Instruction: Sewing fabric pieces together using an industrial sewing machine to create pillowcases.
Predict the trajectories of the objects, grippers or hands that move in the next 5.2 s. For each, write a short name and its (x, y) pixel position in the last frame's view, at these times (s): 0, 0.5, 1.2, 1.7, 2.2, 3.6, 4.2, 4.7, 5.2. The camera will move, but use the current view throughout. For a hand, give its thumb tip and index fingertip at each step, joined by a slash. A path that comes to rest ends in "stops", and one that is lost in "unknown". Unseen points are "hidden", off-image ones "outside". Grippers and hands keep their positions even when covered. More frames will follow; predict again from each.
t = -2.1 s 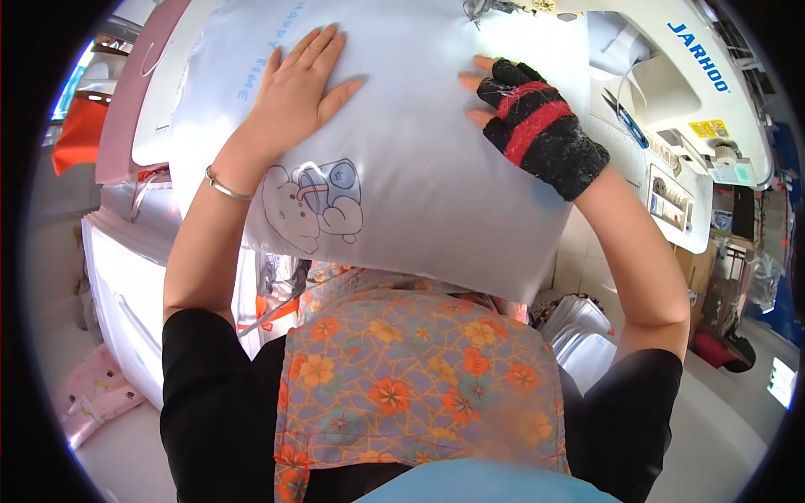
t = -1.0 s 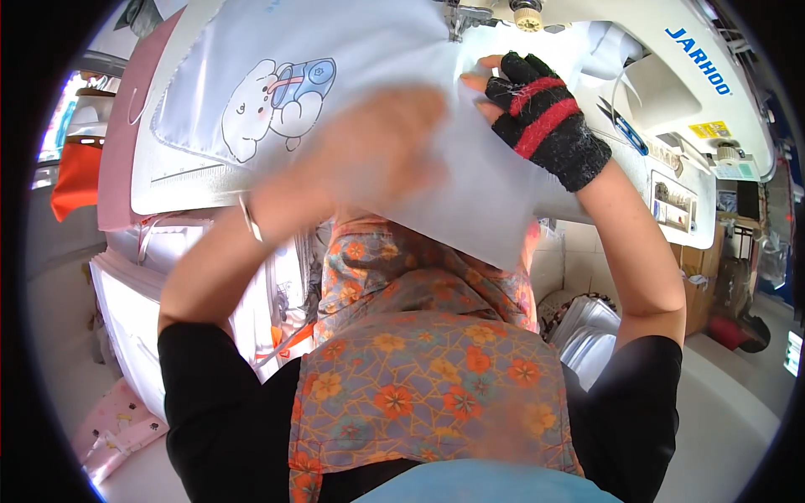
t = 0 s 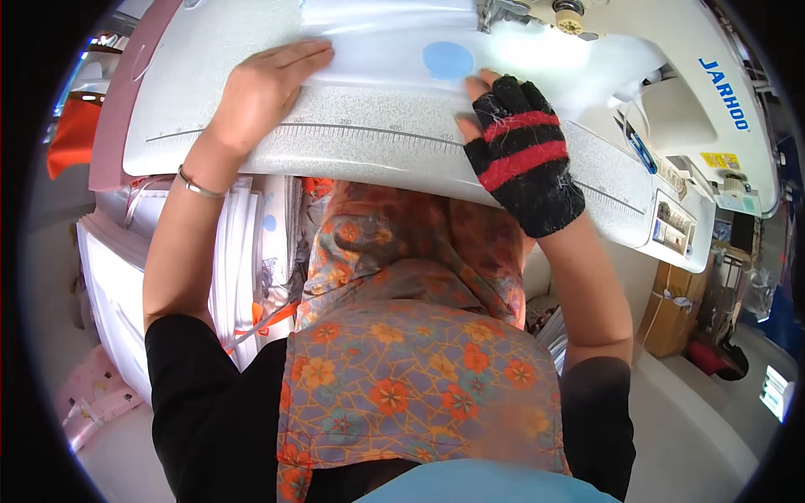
white puppy-print pillowcase fabric: (384, 38) (384, 11) (359, 16) (314, 59) (308, 47) hidden hidden hidden hidden
white puppy-print pillowcase fabric: (113, 302) (113, 302) (113, 302) (113, 302) (113, 302) (113, 302) (113, 302) (139, 363) (123, 413)
left hand: (294, 70)/(327, 49) (303, 29)/(332, 10) (309, 83)/(330, 58) (446, 190)/(470, 153) (451, 150)/(460, 112) outside (166, 319)/(137, 329) (159, 362)/(159, 379) (137, 325)/(122, 318)
right hand: (466, 121)/(471, 80) (464, 91)/(478, 49) (503, 63)/(513, 31) (499, 93)/(482, 68) (493, 101)/(476, 74) (513, 78)/(496, 70) (537, 67)/(522, 57) (536, 58)/(523, 49) (537, 59)/(523, 51)

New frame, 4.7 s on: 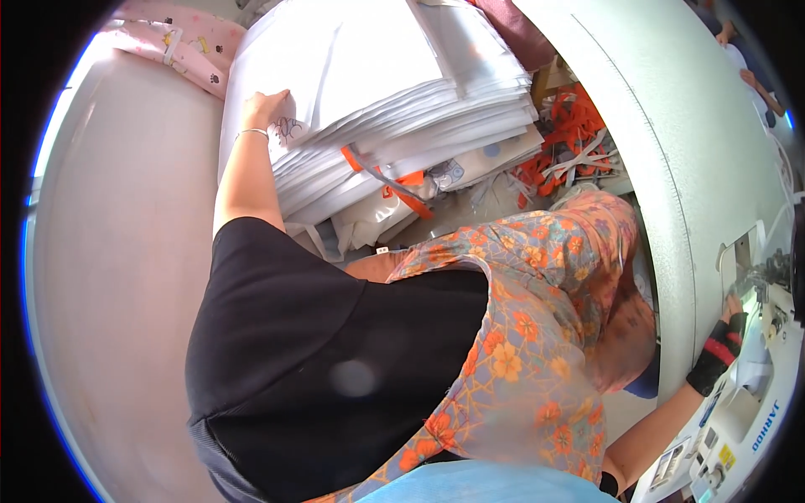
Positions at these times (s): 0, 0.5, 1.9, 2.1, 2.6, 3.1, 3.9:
white puppy-print pillowcase fabric: (333, 69) (345, 63) (425, 108) (549, 81) (622, 166) (640, 176) (639, 188)
left hand: (287, 94)/(262, 102) (357, 52)/(349, 30) (602, 9)/(600, 20) (729, 133)/(717, 127) (745, 193)/(744, 180) (749, 189)/(748, 185) (752, 209)/(749, 202)
right hand: (728, 308)/(730, 296) (728, 308)/(728, 297) (606, 272)/(628, 233) (613, 224)/(610, 196) (602, 275)/(609, 255) (594, 269)/(601, 247) (685, 250)/(720, 243)

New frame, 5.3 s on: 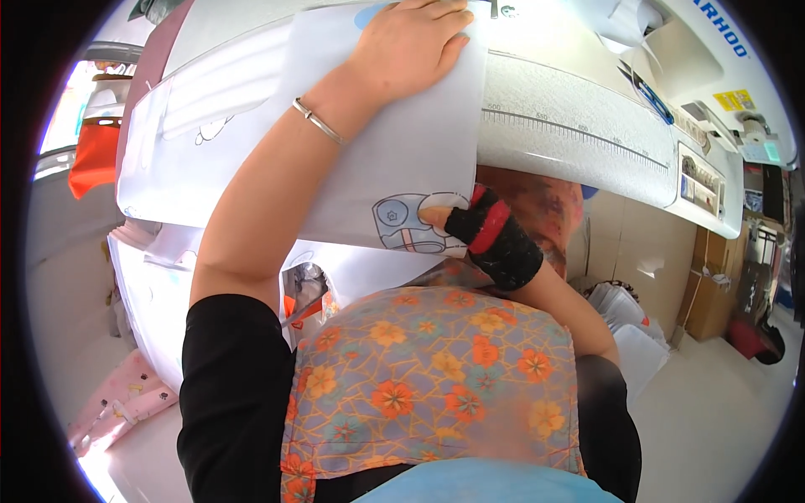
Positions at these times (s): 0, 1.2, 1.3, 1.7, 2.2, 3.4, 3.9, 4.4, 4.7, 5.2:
white puppy-print pillowcase fabric: (314, 189) (305, 179) (303, 178) (300, 166) (300, 153) (294, 112) (291, 90) (299, 117) (294, 124) (299, 87)
left hand: (462, 38)/(467, 16) (301, 66)/(292, 43) (290, 68)/(282, 47) (177, 149)/(165, 144) (163, 132)/(162, 130) (457, 72)/(459, 53) (457, 82)/(459, 50) (390, 182)/(414, 128) (357, 180)/(388, 143) (229, 179)/(232, 141)
right hand: (427, 214)/(415, 198) (426, 241)/(417, 217) (426, 237)/(416, 213) (421, 218)/(413, 191) (410, 235)/(402, 195) (419, 198)/(415, 180) (430, 177)/(420, 172) (447, 170)/(440, 159) (499, 159)/(499, 128) (477, 162)/(446, 135)

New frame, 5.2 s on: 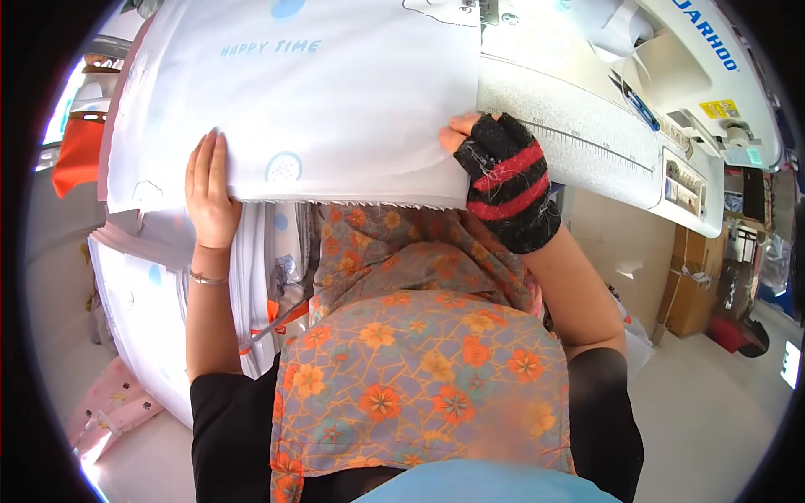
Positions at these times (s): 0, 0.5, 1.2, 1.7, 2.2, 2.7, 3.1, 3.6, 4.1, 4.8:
white puppy-print pillowcase fabric: (296, 82) (303, 38) (259, 52) (262, 107) (281, 143) (279, 186) (287, 165) (281, 143) (300, 130) (303, 140)
left hand: (215, 176)/(221, 136) (188, 122)/(214, 81) (216, 158)/(231, 119) (321, 256)/(338, 218) (402, 260)/(403, 240) (434, 207)/(425, 190) (459, 63)/(454, 37) (461, 68)/(460, 30) (459, 61)/(461, 27) (362, 30)/(364, 3)
right hand: (472, 163)/(444, 135) (460, 106)/(444, 70) (441, 71)/(450, 31) (455, 60)/(456, 30) (482, 93)/(480, 62) (407, 235)/(398, 214) (416, 209)/(412, 187) (410, 223)/(406, 200) (409, 228)/(402, 197) (427, 200)/(436, 158)

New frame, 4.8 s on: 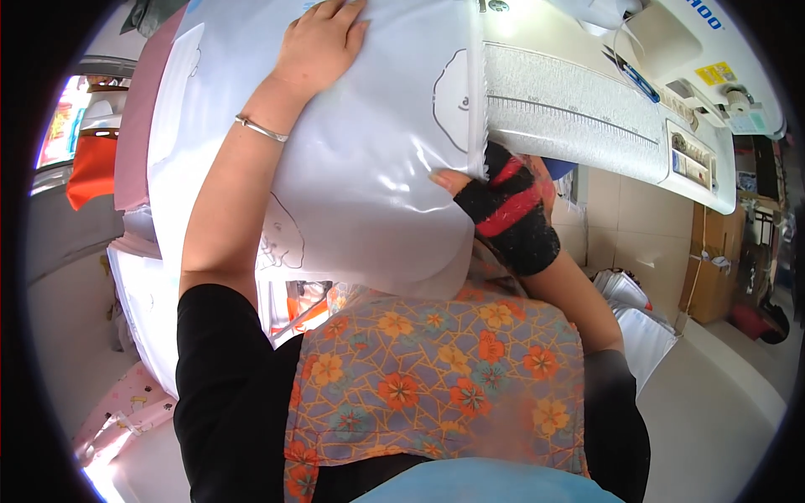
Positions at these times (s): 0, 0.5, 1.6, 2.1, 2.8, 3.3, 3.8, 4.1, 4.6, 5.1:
white puppy-print pillowcase fabric: (314, 132) (312, 117) (324, 88) (329, 69) (324, 26) (275, 51) (281, 105) (280, 131) (288, 146) (289, 115)
left hand: (365, 27)/(364, 1) (451, 68)/(453, 38) (391, 154)/(419, 118) (210, 152)/(222, 116) (215, 102)/(234, 76) (253, 174)/(269, 143) (392, 240)/(411, 220) (405, 244)/(422, 223) (448, 107)/(452, 83) (462, 45)/(452, 15)
right hand: (437, 184)/(445, 144) (449, 187)/(448, 161) (501, 130)/(494, 102) (445, 136)/(446, 96) (438, 61)/(450, 17) (439, 62)/(444, 21) (454, 52)/(459, 22) (480, 153)/(481, 129) (423, 210)/(422, 184) (420, 186)/(419, 173)

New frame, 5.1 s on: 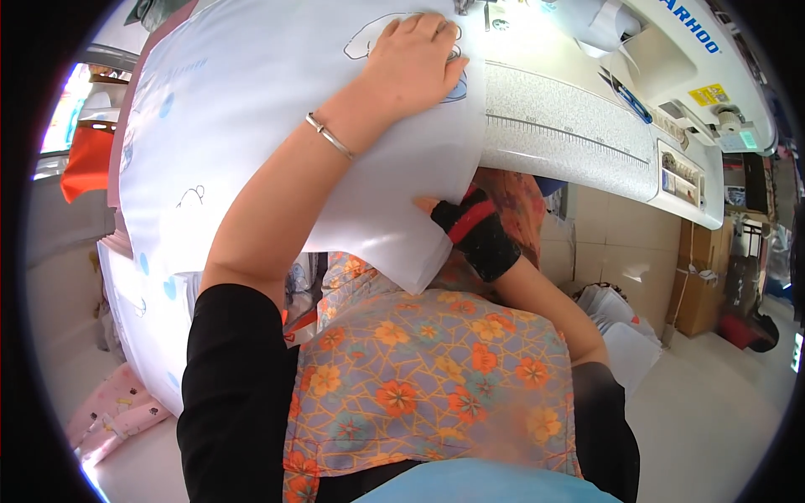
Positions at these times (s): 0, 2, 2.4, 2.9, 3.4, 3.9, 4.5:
white puppy-print pillowcase fabric: (289, 126) (315, 37) (267, 20) (249, 36) (266, 113) (298, 152) (305, 164)
left hand: (460, 64)/(453, 35) (283, 88)/(311, 62) (308, 41)/(322, 20) (302, 60)/(320, 34) (362, 123)/(354, 121) (444, 62)/(461, 19) (448, 66)/(457, 43)
right hand: (414, 200)/(413, 187) (443, 126)/(453, 90) (437, 79)/(454, 40) (447, 85)/(458, 48) (398, 179)/(390, 167) (374, 215)/(366, 191) (408, 233)/(404, 213)

